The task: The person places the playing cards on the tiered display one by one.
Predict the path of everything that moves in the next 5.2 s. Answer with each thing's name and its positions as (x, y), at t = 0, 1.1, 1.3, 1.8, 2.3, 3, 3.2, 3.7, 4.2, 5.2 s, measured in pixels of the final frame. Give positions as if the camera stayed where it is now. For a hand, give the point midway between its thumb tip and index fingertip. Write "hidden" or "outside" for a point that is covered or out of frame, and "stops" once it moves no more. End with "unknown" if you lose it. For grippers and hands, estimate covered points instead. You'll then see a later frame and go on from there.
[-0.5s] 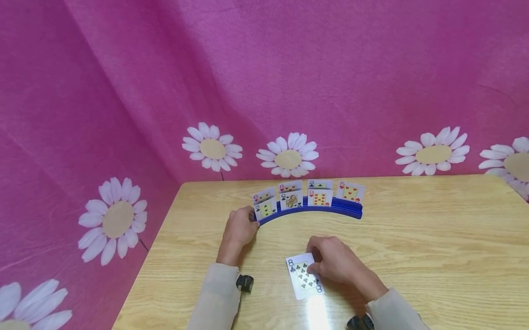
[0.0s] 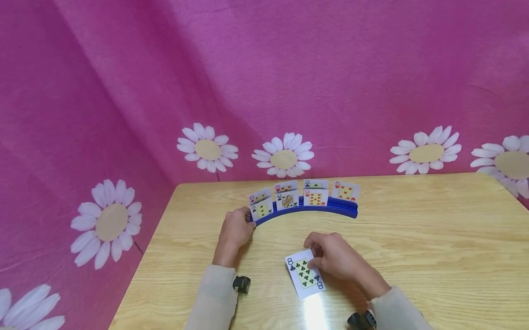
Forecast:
eight of clubs playing card: (305, 273) (310, 276) (311, 276) (311, 272) (313, 258) (326, 237) (329, 232) (336, 219) (341, 213) (345, 201)
right hand: (308, 252) (319, 258) (319, 259) (321, 258) (325, 247) (338, 228) (341, 224) (347, 213) (351, 207) (355, 196)

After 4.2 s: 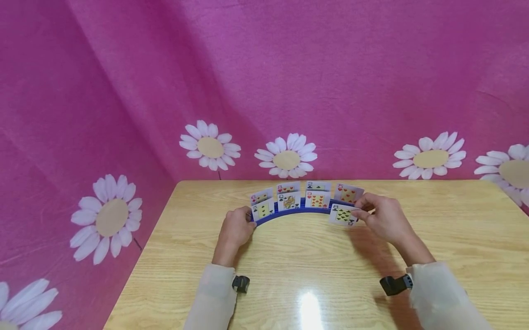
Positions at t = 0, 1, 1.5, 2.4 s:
eight of clubs playing card: (343, 215) (347, 204) stops
right hand: (354, 210) (357, 200) (357, 201) (357, 204)

